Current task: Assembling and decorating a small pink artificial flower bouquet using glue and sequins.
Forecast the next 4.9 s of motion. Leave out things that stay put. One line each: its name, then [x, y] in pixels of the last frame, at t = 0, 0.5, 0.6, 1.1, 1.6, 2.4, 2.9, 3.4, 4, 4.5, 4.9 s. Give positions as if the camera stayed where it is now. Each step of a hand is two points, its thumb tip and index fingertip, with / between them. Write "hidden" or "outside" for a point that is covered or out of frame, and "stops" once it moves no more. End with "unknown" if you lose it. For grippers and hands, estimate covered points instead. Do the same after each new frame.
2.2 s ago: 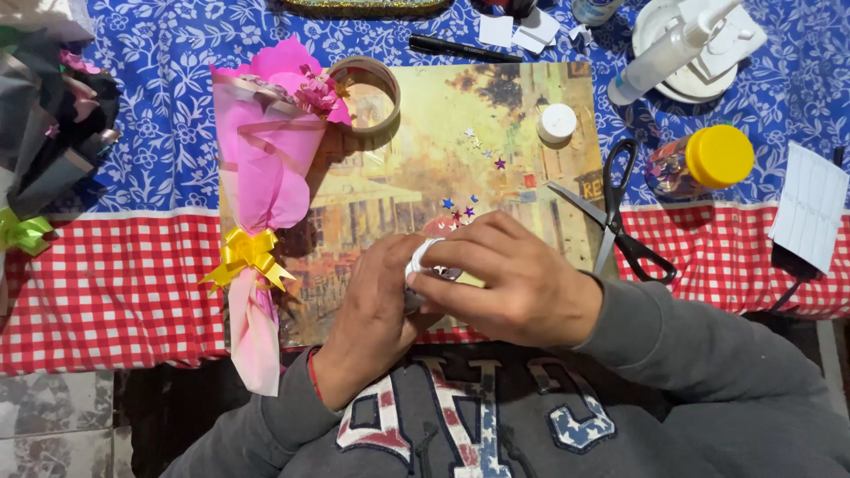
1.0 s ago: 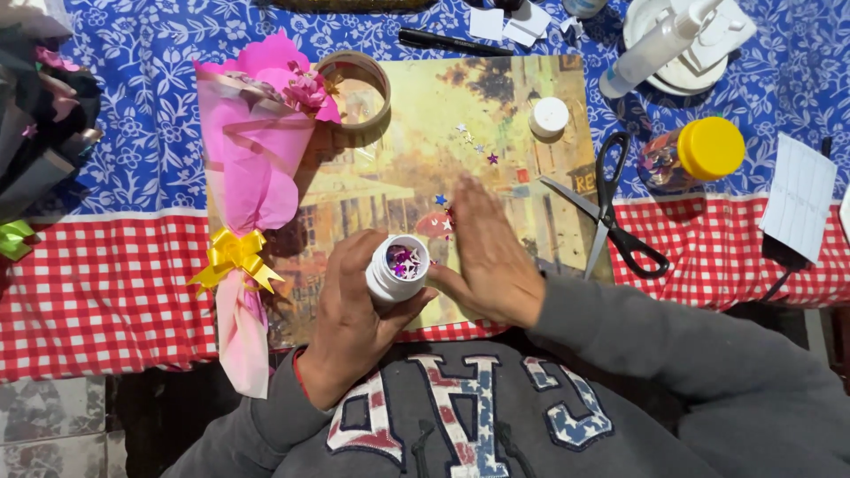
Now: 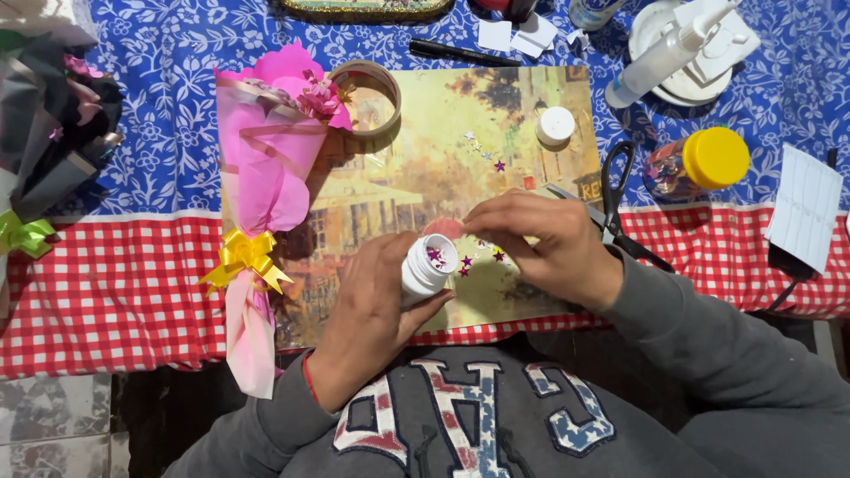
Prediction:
white plastic sequin bottle: [426, 268] [420, 275] [425, 271] [409, 267] [413, 273] [417, 271] [418, 270] [426, 275] [420, 275] [429, 278] [383, 250]
left hand: [446, 298]/[414, 233] [449, 300]/[417, 233] [451, 299]/[415, 233] [438, 296]/[396, 236] [439, 303]/[403, 241] [441, 300]/[405, 238] [440, 300]/[406, 237] [445, 306]/[413, 239] [441, 306]/[410, 241] [450, 310]/[421, 239] [426, 279]/[373, 222]
right hand: [488, 238]/[470, 225] [483, 271]/[435, 260] [476, 265]/[457, 253] [456, 301]/[478, 226] [503, 297]/[474, 263] [494, 264]/[483, 228] [509, 294]/[483, 267] [488, 248]/[469, 227] [508, 297]/[486, 270] [476, 258]/[456, 246] [469, 272]/[449, 227]

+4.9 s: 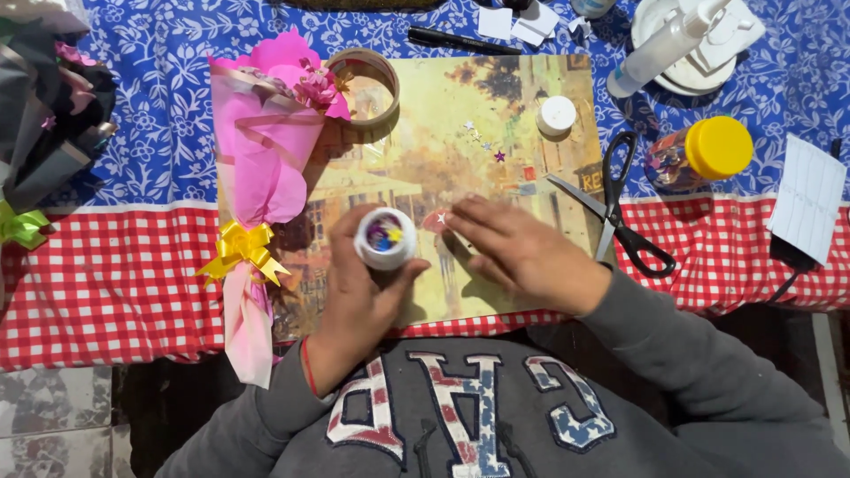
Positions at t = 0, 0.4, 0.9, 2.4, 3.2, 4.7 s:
white plastic sequin bottle: [385, 239] [391, 240] [397, 216] stops
left hand: [428, 269]/[375, 212] [430, 264]/[378, 209] [406, 314]/[353, 282] [449, 295]/[466, 301] [369, 109]/[381, 177] [433, 242]/[359, 166]
right hand: [471, 263]/[452, 217] [507, 285]/[507, 217] [451, 293]/[424, 252] [465, 358]/[446, 334] [519, 213]/[488, 254] [531, 114]/[528, 83]

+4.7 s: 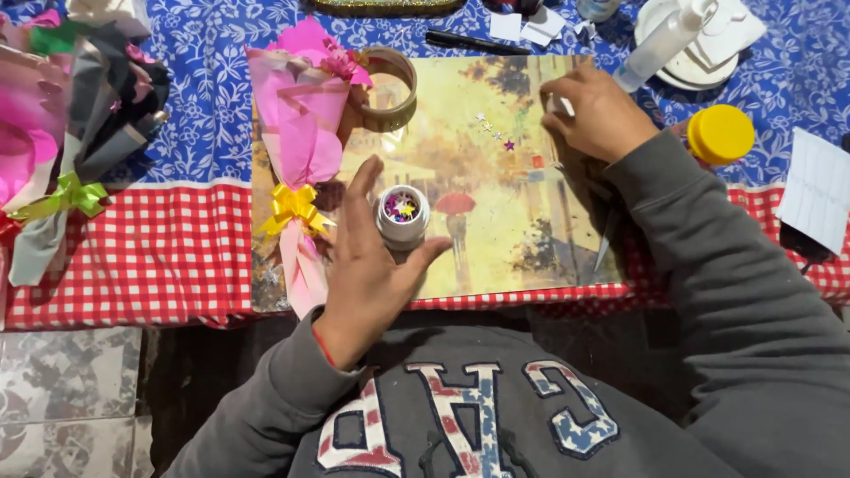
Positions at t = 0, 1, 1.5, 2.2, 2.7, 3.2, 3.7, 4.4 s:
white plastic sequin bottle: [402, 218] [328, 272] [345, 270] [348, 270] [389, 265] [386, 259] [370, 255] [408, 266]
white bottle cap: [563, 105] hidden hidden hidden [463, 228] [466, 203] [468, 218] [473, 246]
left hand: [444, 240]/[371, 163] [371, 286]/[325, 224] [381, 289]/[343, 229] [384, 287]/[348, 230] [416, 293]/[393, 234] [415, 284]/[390, 227] [400, 275]/[375, 221] [429, 294]/[413, 234]
right hand: [547, 119]/[544, 89] [466, 239]/[452, 220] [442, 222]/[448, 213] [418, 236]/[423, 228] [434, 241]/[438, 229] [434, 209]/[436, 198] [424, 224]/[429, 220] [433, 248]/[441, 235]

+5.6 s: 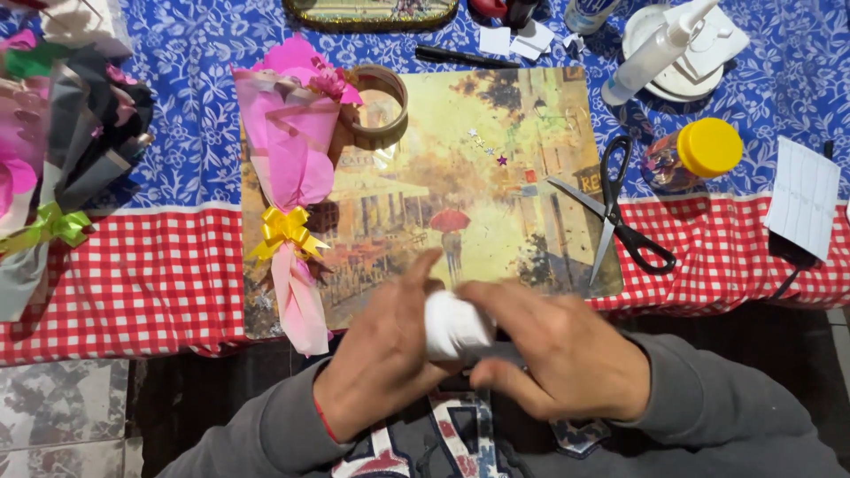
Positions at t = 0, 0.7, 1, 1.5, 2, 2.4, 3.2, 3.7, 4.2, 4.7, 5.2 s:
white plastic sequin bottle: [445, 331] [673, 115] [660, 119] [672, 101] stops
white bottle cap: [461, 323] [723, 93] [721, 89] [717, 82] [713, 75] stops
pink bouquet with yellow bow: [292, 165] [292, 165] [292, 165] [306, 163] [309, 161] [309, 157] [407, 206] [400, 209] [396, 206] [400, 209] [399, 213]
left hand: [459, 362]/[431, 249] [309, 260]/[265, 231] [282, 209]/[246, 182] [263, 60]/[245, 31] [298, 73]/[283, 61] [291, 56]/[289, 59] [374, 167]/[359, 145] [379, 170]/[377, 146] [335, 216]/[328, 192] [338, 187]/[313, 181] [353, 183]/[336, 179]
right hand: [471, 377]/[467, 287] [679, 105]/[734, 89] [672, 88]/[729, 84] [703, 84]/[758, 66] [347, 228]/[346, 236] [287, 210]/[288, 181] [443, 282]/[433, 221] [434, 283]/[431, 219] [483, 279]/[481, 257] [462, 302]/[465, 283] [446, 299]/[462, 284]

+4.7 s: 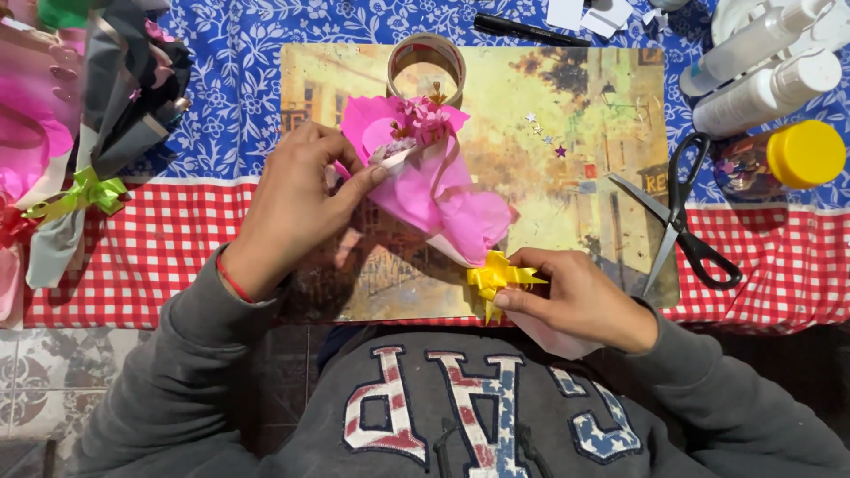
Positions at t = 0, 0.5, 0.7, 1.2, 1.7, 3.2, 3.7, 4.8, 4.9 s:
pink bouquet with yellow bow: [444, 204] [442, 208] [444, 210] [449, 212] [452, 212] [499, 236] stops
purple star sequin: [560, 151] [560, 151] [560, 151] [560, 151] [560, 151] [560, 151] hidden [540, 181] [542, 182]
left hand: [379, 174]/[354, 166] [395, 170]/[377, 165] [393, 172]/[375, 164] [421, 162]/[393, 157] [413, 148]/[397, 146] [384, 207]/[381, 181] [510, 171]/[513, 162] [535, 205]/[531, 177] [538, 198]/[529, 177]
right hand: [498, 301]/[502, 280] [481, 296]/[499, 281] [489, 300]/[491, 281] [483, 304]/[491, 285] [487, 302]/[495, 283] [587, 145]/[588, 138] [565, 149]/[576, 137] [558, 179]/[551, 153] [557, 181]/[559, 155]

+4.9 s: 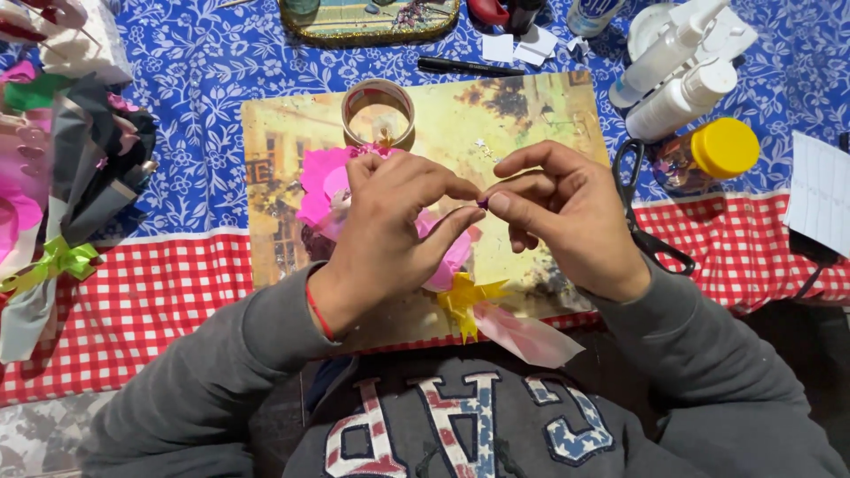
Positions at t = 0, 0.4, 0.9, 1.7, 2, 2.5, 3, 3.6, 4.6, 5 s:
clear glue bottle with nozzle: [659, 62] [659, 62] [659, 62] [661, 69] [645, 66] [573, 154] [563, 193] [546, 194] [642, 83] [625, 94]
purple star sequin: [482, 204] [482, 205] [466, 189] [466, 192] [467, 196] [434, 176] [416, 228] [409, 194] [427, 219] [426, 221]
left hand: [479, 219]/[469, 201] [476, 220]/[468, 211] [456, 200]/[447, 197] [457, 204]/[448, 197] [460, 208]/[451, 201] [426, 183]/[421, 177] [400, 273]/[400, 226] [367, 215]/[398, 195] [390, 242]/[417, 215] [384, 252]/[415, 222]
right hand: [498, 202]/[498, 177] [503, 210]/[507, 179] [670, 70]/[730, 34] [634, 88]/[676, 58] [690, 45]/outside [551, 88]/[504, 113] [561, 212]/[513, 130] [560, 218]/[499, 171] [691, 108]/[587, 38] [604, 143]/[583, 69]

